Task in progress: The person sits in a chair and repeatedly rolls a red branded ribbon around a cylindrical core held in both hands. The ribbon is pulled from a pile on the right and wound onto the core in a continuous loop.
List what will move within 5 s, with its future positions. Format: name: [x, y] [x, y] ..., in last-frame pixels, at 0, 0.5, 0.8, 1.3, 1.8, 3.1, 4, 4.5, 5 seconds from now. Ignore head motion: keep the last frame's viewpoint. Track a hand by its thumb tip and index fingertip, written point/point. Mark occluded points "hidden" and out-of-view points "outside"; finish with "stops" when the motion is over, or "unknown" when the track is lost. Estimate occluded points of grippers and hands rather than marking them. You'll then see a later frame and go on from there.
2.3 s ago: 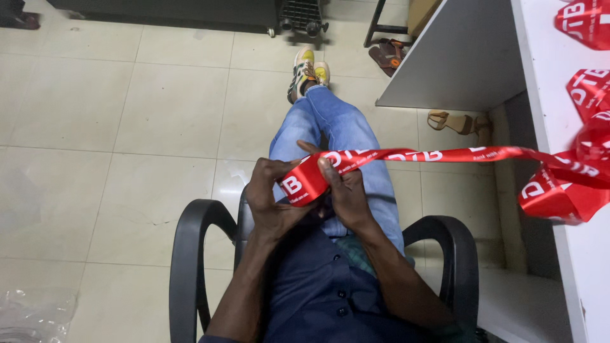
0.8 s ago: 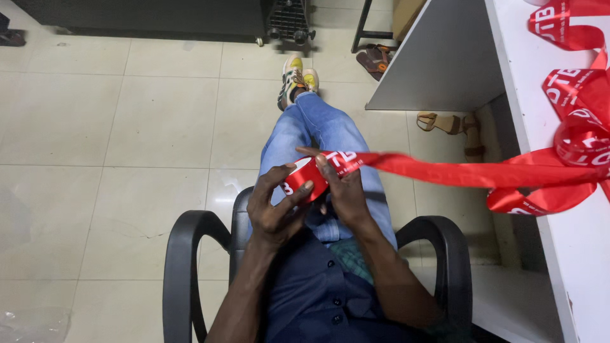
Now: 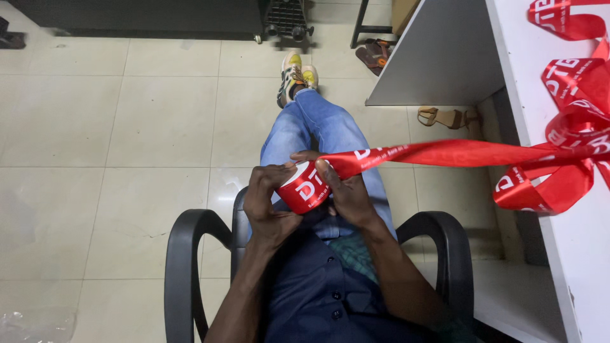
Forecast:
red ribbon roll on white core: [303, 187] [301, 188] [304, 179] [308, 187] [309, 184] [307, 182] [310, 186] [311, 184] [316, 184]
long red DTB ribbon: [529, 155] [524, 152] [530, 152] [531, 151] [527, 153] [534, 156] [539, 160] [536, 191] [549, 180]
left hand: [315, 189]/[293, 174] [313, 190]/[295, 175] [320, 180]/[296, 165] [318, 180]/[290, 178] [323, 193]/[296, 179] [326, 180]/[299, 167] [324, 199]/[322, 186] [322, 186]/[301, 175] [331, 190]/[304, 169]
right hand: [313, 160]/[298, 156] [306, 167]/[293, 157] [315, 157]/[305, 150] [314, 155]/[301, 163] [311, 161]/[305, 157] [318, 165]/[306, 152] [320, 162]/[306, 155] [312, 171]/[302, 153] [335, 159]/[312, 147]

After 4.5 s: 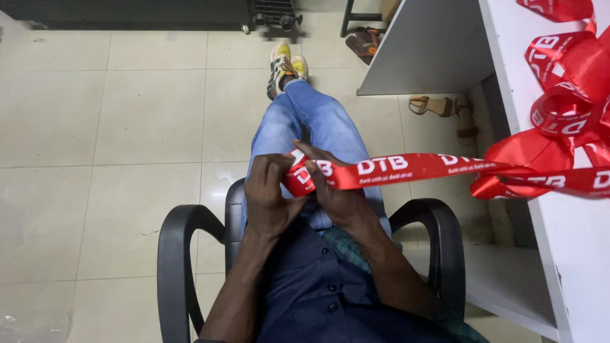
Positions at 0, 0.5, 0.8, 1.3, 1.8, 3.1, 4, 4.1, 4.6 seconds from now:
red ribbon roll on white core: [302, 175] [308, 175] [308, 174] [307, 172] [315, 178] [315, 177] [311, 175] stops
long red DTB ribbon: [524, 175] [536, 163] [536, 163] [543, 162] [557, 161] [562, 151] [551, 161] [551, 165] [557, 149]
left hand: [314, 177]/[292, 167] [323, 181]/[295, 160] [316, 189]/[311, 178] [309, 174]/[309, 174] [325, 195]/[320, 186] [327, 184]/[306, 166] [323, 179]/[308, 158] [313, 174]/[302, 165] [325, 178]/[297, 166]
right hand: [303, 162]/[293, 144] [326, 149]/[303, 138] [330, 153]/[304, 139] [327, 160]/[323, 160] [325, 146]/[310, 141] [319, 146]/[309, 140] [313, 160]/[312, 150] [309, 167]/[308, 154] [317, 148]/[303, 146]

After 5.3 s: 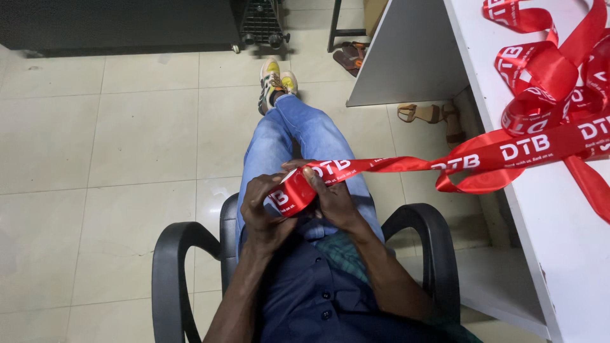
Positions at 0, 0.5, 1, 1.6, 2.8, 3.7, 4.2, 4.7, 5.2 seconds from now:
long red DTB ribbon: [526, 150] [520, 152] [518, 140] [520, 140] [522, 136] [517, 135] [516, 139] [520, 139] [528, 136]
left hand: [308, 192]/[276, 183] [296, 191]/[288, 177] [321, 196]/[290, 178] [311, 198]/[292, 179] [319, 196]/[291, 178] [316, 195]/[292, 179] [314, 202]/[294, 185] [308, 196]/[291, 179] [315, 191]/[294, 171]
right hand: [305, 167]/[287, 161] [295, 175]/[290, 161] [311, 163]/[298, 161] [310, 165]/[289, 160] [316, 168]/[303, 161] [309, 161]/[301, 176] [303, 168]/[288, 167] [295, 169]/[287, 165] [288, 173]/[295, 163]

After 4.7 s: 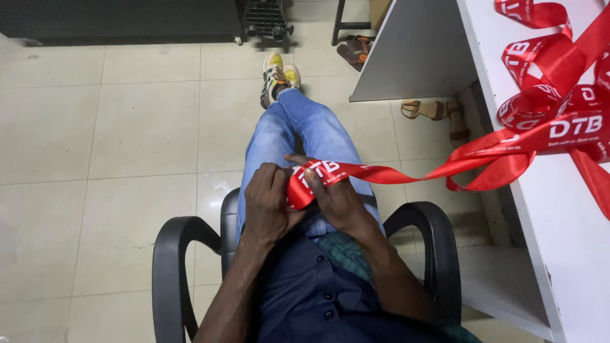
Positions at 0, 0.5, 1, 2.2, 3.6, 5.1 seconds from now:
long red DTB ribbon: [529, 140] [537, 137] [528, 143] [535, 146] stops
left hand: [310, 194]/[293, 176] [317, 188]/[296, 168] [318, 194]/[293, 184] [313, 190]/[293, 174] [311, 197]/[313, 189] [315, 196]/[292, 184]
right hand: [298, 166]/[289, 162] [290, 171]/[298, 160] [299, 164]/[287, 171] [303, 167]/[297, 157] [320, 169]/[302, 158] [313, 169]/[303, 173]

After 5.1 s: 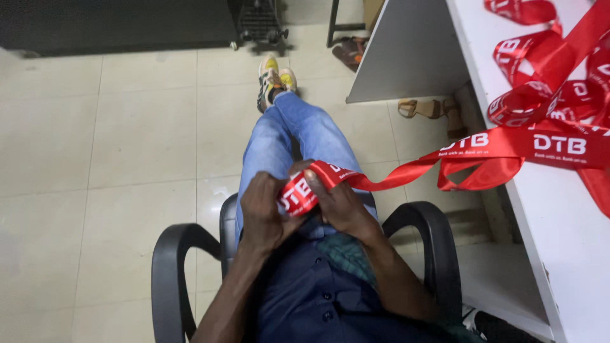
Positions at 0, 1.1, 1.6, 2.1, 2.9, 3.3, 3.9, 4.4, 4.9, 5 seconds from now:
red ribbon roll on white core: [298, 193] [300, 198] [297, 193] [295, 183] [291, 187] [293, 191] [296, 180] [292, 188] [304, 181] [306, 179]
long red DTB ribbon: [529, 143] [527, 143] [523, 142] [523, 159] [516, 160] [517, 168] stops
left hand: [310, 199]/[286, 188] [324, 209]/[292, 192] [308, 199]/[287, 184] [309, 190]/[289, 169] [303, 192]/[284, 173] [308, 202]/[284, 183] [302, 188]/[296, 171] [311, 200]/[292, 178] [325, 213]/[282, 159] [322, 204]/[296, 165]
right hand: [306, 172]/[297, 176] [304, 163]/[290, 168] [292, 166]/[289, 172] [297, 172]/[289, 155] [291, 175]/[286, 160] [302, 167]/[285, 160] [305, 176]/[299, 163] [302, 184]/[286, 168] [319, 173]/[309, 159] [314, 172]/[310, 159]

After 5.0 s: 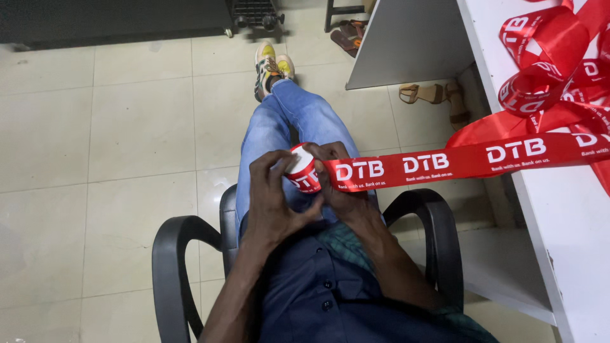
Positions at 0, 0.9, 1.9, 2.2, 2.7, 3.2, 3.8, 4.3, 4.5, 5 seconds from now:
red ribbon roll on white core: [304, 170] [298, 174] [245, 186] [238, 188] [238, 194] [233, 191] [238, 203] [239, 203] [247, 208] [244, 206]
long red DTB ribbon: [522, 153] [519, 135] [471, 113] [442, 121] [464, 135] [450, 165] [448, 162] [448, 160] [450, 161] [450, 165]
left hand: [321, 195]/[293, 156] [295, 168]/[287, 164] [261, 195]/[233, 179] [253, 198]/[222, 181] [254, 198]/[229, 182] [245, 193]/[221, 177] [256, 205]/[225, 192] [257, 207]/[229, 196] [263, 218]/[232, 200] [265, 216]/[234, 201]
right hand: [312, 162]/[309, 149] [286, 165]/[291, 157] [244, 162]/[235, 160] [242, 159]/[231, 159] [229, 182]/[225, 169] [218, 171]/[226, 177] [239, 174]/[225, 178] [234, 181]/[224, 182] [250, 175]/[236, 180] [232, 172]/[238, 203]

